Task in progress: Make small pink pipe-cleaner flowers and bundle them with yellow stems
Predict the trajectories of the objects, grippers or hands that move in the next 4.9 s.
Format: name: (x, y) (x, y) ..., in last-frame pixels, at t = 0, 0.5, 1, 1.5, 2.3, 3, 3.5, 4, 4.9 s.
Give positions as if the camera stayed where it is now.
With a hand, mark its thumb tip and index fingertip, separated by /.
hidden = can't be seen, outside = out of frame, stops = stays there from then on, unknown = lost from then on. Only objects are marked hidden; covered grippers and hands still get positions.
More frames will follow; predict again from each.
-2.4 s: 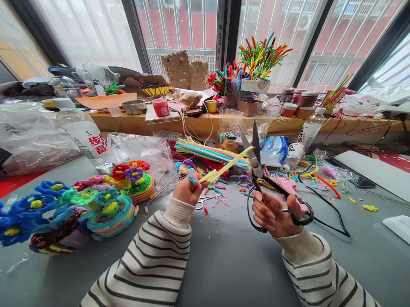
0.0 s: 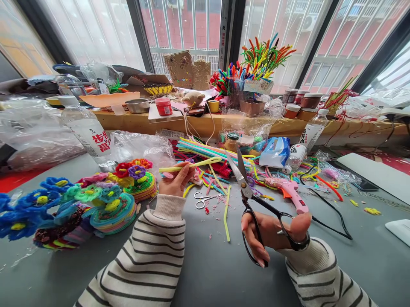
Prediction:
large black-handled scissors: (247, 192) (240, 200) (243, 190) (251, 182) (256, 182) (256, 186) (259, 188) (250, 191) (282, 181)
yellow pipe cleaner piece: (192, 165) (189, 165) (204, 170) (218, 164) (233, 178) (229, 174) (223, 168) (215, 162) (208, 151)
yellow pipe cleaner piece: hidden hidden hidden hidden hidden hidden hidden (221, 172) (214, 152)
left hand: (190, 167)/(187, 164) (188, 168)/(185, 164) (202, 174)/(201, 171) (203, 174)/(201, 172) (220, 200)/(216, 202) (206, 189)/(209, 192) (198, 180)/(200, 181) (191, 178)/(192, 179) (197, 173)/(192, 174)
right hand: (307, 217)/(248, 231) (298, 219)/(243, 243) (296, 211)/(243, 226) (299, 209)/(248, 216) (294, 215)/(255, 220) (290, 211)/(258, 222) (262, 213)/(248, 196) (296, 244)/(239, 211) (269, 194)/(271, 193)

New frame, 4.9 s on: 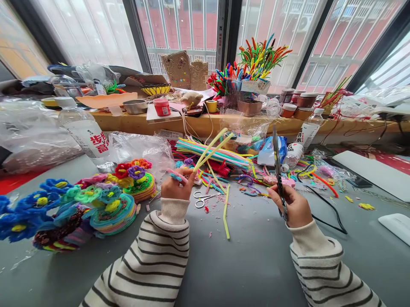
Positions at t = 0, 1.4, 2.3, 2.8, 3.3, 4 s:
large black-handled scissors: (279, 179) (280, 218) (279, 217) (279, 216) (278, 215) (283, 211)
yellow pipe cleaner piece: (207, 151) (212, 155) (212, 154) (211, 154) (211, 154) (224, 173)
left hand: (196, 173)/(192, 174) (198, 173)/(195, 174) (199, 174)/(196, 175) (200, 174)/(197, 174) (199, 174)/(196, 174) (218, 192)/(216, 194)
right hand: (267, 192)/(269, 191) (303, 247)/(296, 227) (308, 246)/(297, 224) (303, 236)/(302, 233) (300, 236)/(307, 237) (233, 187)/(228, 183)

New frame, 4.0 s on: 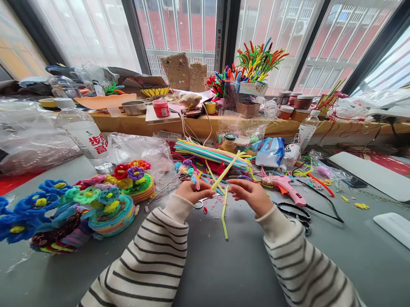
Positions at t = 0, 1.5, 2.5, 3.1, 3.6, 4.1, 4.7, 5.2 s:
yellow pipe cleaner piece: (223, 174) (226, 183) (226, 192) (219, 191) (219, 192) (218, 188) (214, 187) (214, 187)
left hand: (217, 193)/(215, 195) (208, 193)/(203, 196) (214, 193)/(212, 191) (214, 191)/(213, 181) (216, 190)/(218, 186) (210, 182)/(208, 182) stops
right hand: (231, 187)/(227, 184) (245, 175)/(246, 172) (240, 179)/(238, 182) (226, 193)/(226, 196) (224, 195)/(226, 200) (220, 198)/(220, 184) (222, 195)/(218, 185) (224, 193)/(218, 187)

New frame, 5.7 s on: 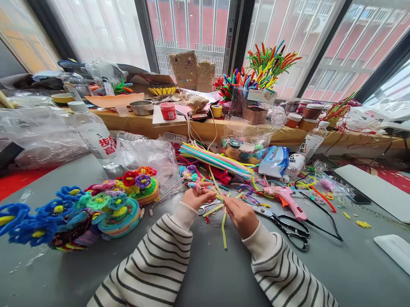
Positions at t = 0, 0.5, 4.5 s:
black smartphone: (359, 196) (359, 196) (247, 185)
yellow pipe cleaner piece: (218, 197) (219, 197) (217, 185)
right hand: (226, 205)/(220, 196) (225, 205)/(218, 198) (247, 202)/(243, 188)

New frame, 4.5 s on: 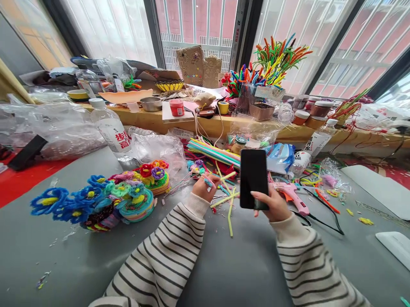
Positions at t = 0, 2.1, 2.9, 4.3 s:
black smartphone: (254, 178) (230, 193) stops
yellow pipe cleaner piece: (224, 178) (215, 175) (212, 171) (203, 180)
left hand: (220, 182)/(219, 182) (216, 179)/(217, 180) (215, 177)/(214, 177) (215, 182)/(209, 185)
right hand: (253, 194)/(250, 182) (230, 205)/(224, 197) (236, 199)/(226, 191) (251, 191)/(225, 190)

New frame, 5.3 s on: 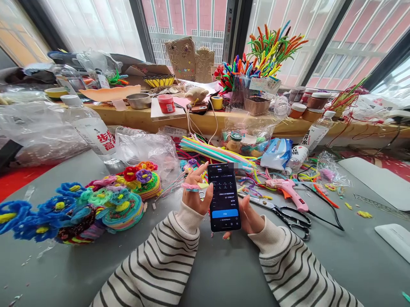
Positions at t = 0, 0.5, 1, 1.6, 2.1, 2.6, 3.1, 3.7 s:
yellow pipe cleaner piece: (201, 185) (201, 185) (202, 185) (197, 182) (186, 175) (185, 174) stops
left hand: (211, 186)/(207, 188) (216, 189)/(207, 188) (215, 188)/(207, 187) (212, 185)/(203, 186) (209, 186)/(200, 185) stops
right hand: (246, 196)/(215, 194) (246, 195)/(216, 193) (245, 197)/(215, 195) (244, 192)/(214, 198) (241, 183)/(219, 197) (237, 184)/(219, 198) (234, 203)/(222, 196) (233, 204)/(222, 197)

